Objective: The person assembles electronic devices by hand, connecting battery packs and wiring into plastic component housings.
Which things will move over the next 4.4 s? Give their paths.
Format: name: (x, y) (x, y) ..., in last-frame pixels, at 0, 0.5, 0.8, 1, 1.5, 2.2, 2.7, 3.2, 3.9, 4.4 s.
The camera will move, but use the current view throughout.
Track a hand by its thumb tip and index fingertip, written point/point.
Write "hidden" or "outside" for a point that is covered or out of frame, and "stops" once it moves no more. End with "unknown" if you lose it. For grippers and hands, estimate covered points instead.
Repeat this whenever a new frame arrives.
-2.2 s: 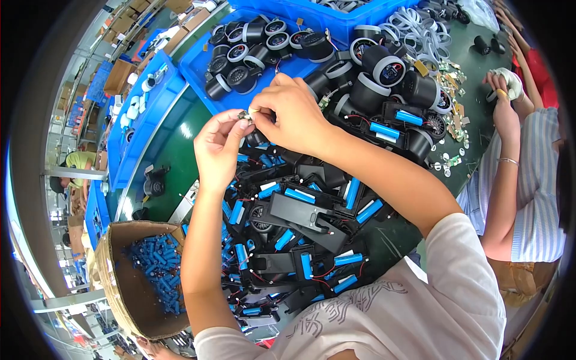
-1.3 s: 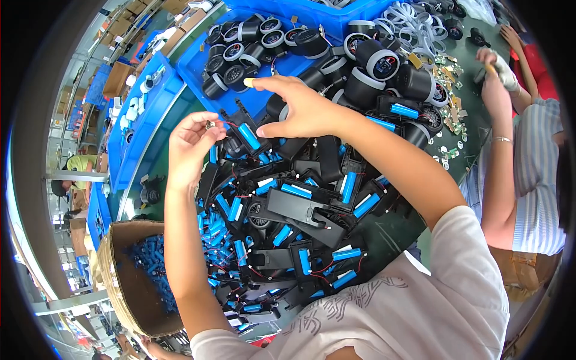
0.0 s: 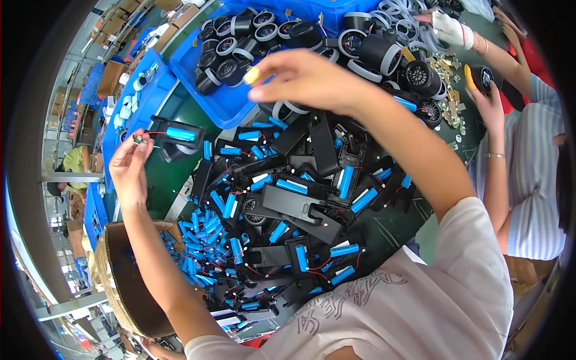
black round fan head with grey rim and circuit board: (177, 150) (163, 155) (146, 160) stops
black housing with blue battery: (179, 133) (149, 139) (141, 148) stops
black round fan head with grey rim and circuit board: hidden (297, 89) (297, 89) (268, 105) (272, 130) (263, 133) (255, 136) (233, 169) (199, 150) (152, 165)
black housing with blue battery: hidden hidden hidden hidden hidden hidden (275, 143) (251, 136) (192, 124) (140, 154)
left hand: (140, 146)/(137, 132) (159, 135)/(143, 126) (252, 82)/(247, 65) (250, 71)/(254, 64) (245, 119)/(241, 101) (245, 114)/(243, 103) (231, 132)/(231, 117) (222, 141)/(222, 116) (155, 142)/(153, 126) (136, 157)/(127, 152)
right hand: (253, 100)/(247, 88) (271, 138)/(263, 140) (252, 133)/(249, 129) (263, 95)/(261, 99) (256, 111)/(255, 109) (257, 115)/(256, 111) (260, 140)/(234, 97) (266, 176)/(241, 145) (251, 107)/(250, 84) (254, 149)/(254, 148)

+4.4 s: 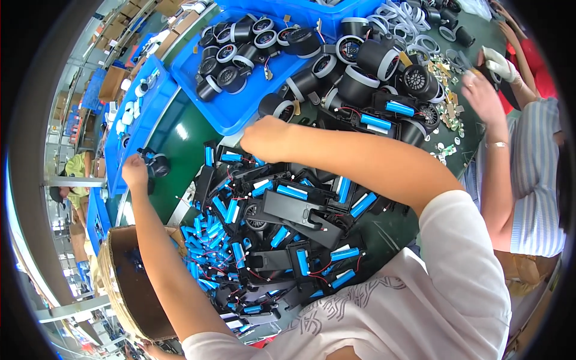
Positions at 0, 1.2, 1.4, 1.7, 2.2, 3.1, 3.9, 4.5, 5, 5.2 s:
black round fan head with grey rim and circuit board: (158, 166) (153, 177) (153, 177) (153, 177) (153, 177) (153, 177) (153, 177) hidden hidden hidden
black housing with blue battery: (147, 156) (160, 161) (160, 161) (160, 161) (160, 161) hidden hidden hidden hidden hidden
black round fan head with grey rim and circuit board: (276, 108) (253, 146) (271, 146) (255, 150) (254, 148) (247, 151) (165, 188) (157, 245) (168, 226) (186, 223)
blue battery with red wire: hidden (293, 144) hidden hidden hidden (267, 79) (174, 133) (167, 188) (177, 167) (183, 163)
left hand: (143, 158)/(133, 153) (250, 120)/(253, 113) (245, 124)/(252, 113) (237, 130)/(235, 119) (242, 131)/(240, 122) (228, 128)/(227, 111) (145, 171)/(143, 155) (140, 217)/(136, 203) (157, 200)/(153, 186) (167, 196)/(164, 185)
right hand: (259, 152)/(259, 152) (262, 115)/(265, 115) (253, 121)/(254, 120) (253, 124)/(253, 119) (252, 127)/(257, 123) (264, 95)/(253, 82) (172, 151)/(168, 128) (164, 195)/(160, 182) (173, 178)/(169, 167) (179, 173)/(175, 163)

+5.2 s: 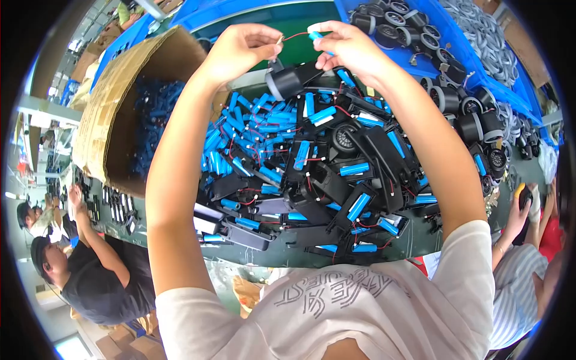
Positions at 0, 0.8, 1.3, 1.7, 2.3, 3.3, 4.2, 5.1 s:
black round fan head with grey rim and circuit board: (284, 83) (278, 98) (278, 99) (279, 98) (282, 100) hidden (286, 103) (284, 99)
blue battery with red wire: (321, 41) (328, 75) (330, 86) (334, 90) (310, 124) (276, 92) hidden hidden
black housing with adhesive strip: hidden (150, 193) (150, 193) (152, 200) (220, 185) (248, 103) (243, 135) (247, 152)
left hand: (277, 48)/(280, 39) (203, 209)/(176, 211) (155, 211)/(146, 198) (156, 207)/(146, 192) (184, 193)/(184, 178) (229, 99)/(237, 84) (228, 122)/(241, 106) (228, 134)/(244, 116)
right hand: (313, 43)/(309, 34) (330, 62)/(327, 58) (335, 75)/(334, 66) (335, 82)/(333, 71) (295, 119)/(301, 104) (254, 110)/(265, 105) (258, 150)/(253, 137) (275, 85)/(277, 80)

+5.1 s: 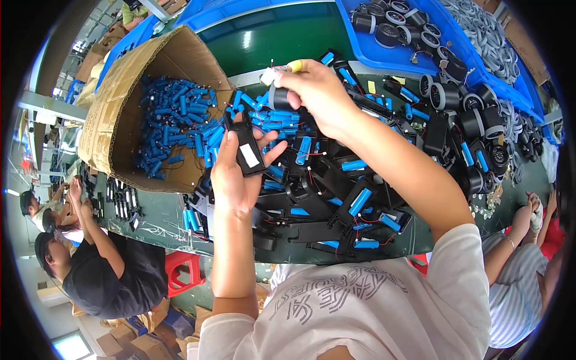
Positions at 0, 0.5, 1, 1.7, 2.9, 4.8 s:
black round fan head with grey rim and circuit board: (282, 97) (288, 92) (282, 99) (274, 24) (247, 29) (247, 29)
blue battery with red wire: hidden (266, 121) (245, 133) (217, 50) (375, 36) (375, 36)
black housing with adhesive strip: (247, 148) (261, 128) (245, 133) (217, 51) (375, 36) (375, 36)
left hand: (228, 133)/(244, 115) (244, 124)/(254, 106) (224, 118)/(238, 102) (217, 37)/(222, 38) (448, 113)/(453, 105) (380, 69)/(385, 60)
right hand: (273, 84)/(275, 79) (264, 128)/(258, 113) (282, 87)/(266, 73) (271, 34)/(282, 12) (453, 126)/(454, 116) (395, 81)/(397, 79)

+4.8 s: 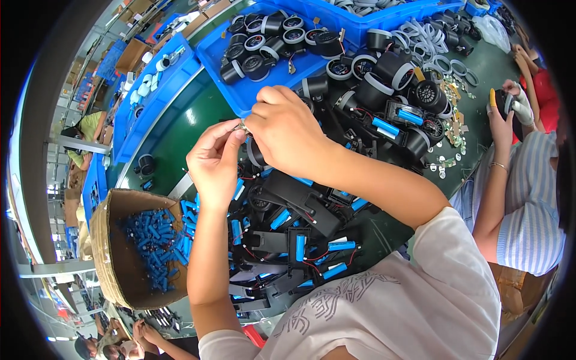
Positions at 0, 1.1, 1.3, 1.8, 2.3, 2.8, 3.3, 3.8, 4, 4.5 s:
black round fan head with grey rim and circuit board: (258, 151) (261, 154) (256, 162) (279, 135) (208, 128) (177, 140) stops
black housing with blue battery: hidden (260, 130) (267, 131) (271, 100) (196, 101) (185, 125) stops
black housing with blue battery: hidden hidden (385, 128) (385, 128) (390, 130) (394, 132) (346, 94) (334, 128) hidden hidden
left hand: (241, 133)/(240, 121) (221, 157)/(214, 131) (207, 158)/(200, 128) (134, 176)/(121, 134) (145, 122)/(140, 109) (239, 109)/(240, 89) (277, 110)/(277, 104) (261, 120)/(266, 112) (262, 127)/(265, 119) (272, 124)/(271, 115)
right hand: (257, 135)/(259, 130) (291, 85)/(292, 56) (276, 161)/(265, 79) (248, 144)/(225, 138) (324, 107)/(321, 97) (361, 109)/(359, 109) (340, 74)/(335, 67) (291, 116)/(290, 113) (285, 124)/(281, 119) (285, 126)/(286, 126)

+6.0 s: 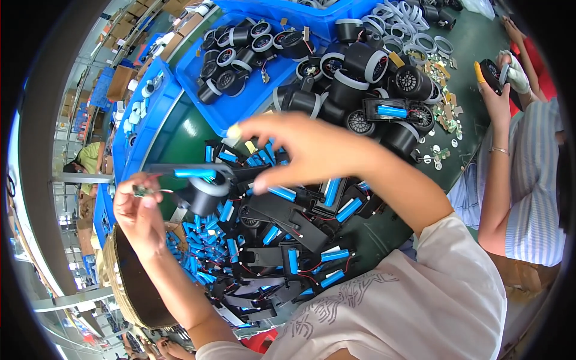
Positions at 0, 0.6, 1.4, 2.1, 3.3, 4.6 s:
black round fan head with grey rim and circuit board: (204, 193) (161, 174) (153, 173) (153, 173) (153, 173) hidden
black housing with blue battery: (191, 173) (151, 167) (146, 162) (146, 162) (146, 162) hidden
black round fan head with grey rim and circuit board: (295, 44) (295, 44) (304, 62) (268, 140) hidden (253, 150)
black housing with blue battery: hidden (276, 131) hidden hidden hidden (269, 160)
left hand: (149, 197)/(139, 181) (150, 162)/(138, 159) (316, 42)/(305, 31) (243, 126)/(242, 112) (237, 131)/(236, 121) (237, 177)/(242, 171)
right hand: (261, 185)/(240, 135) (265, 116)/(265, 116) (285, 101)/(283, 97) (265, 123)/(265, 123) (250, 139)/(251, 137) (391, 265)/(384, 259)

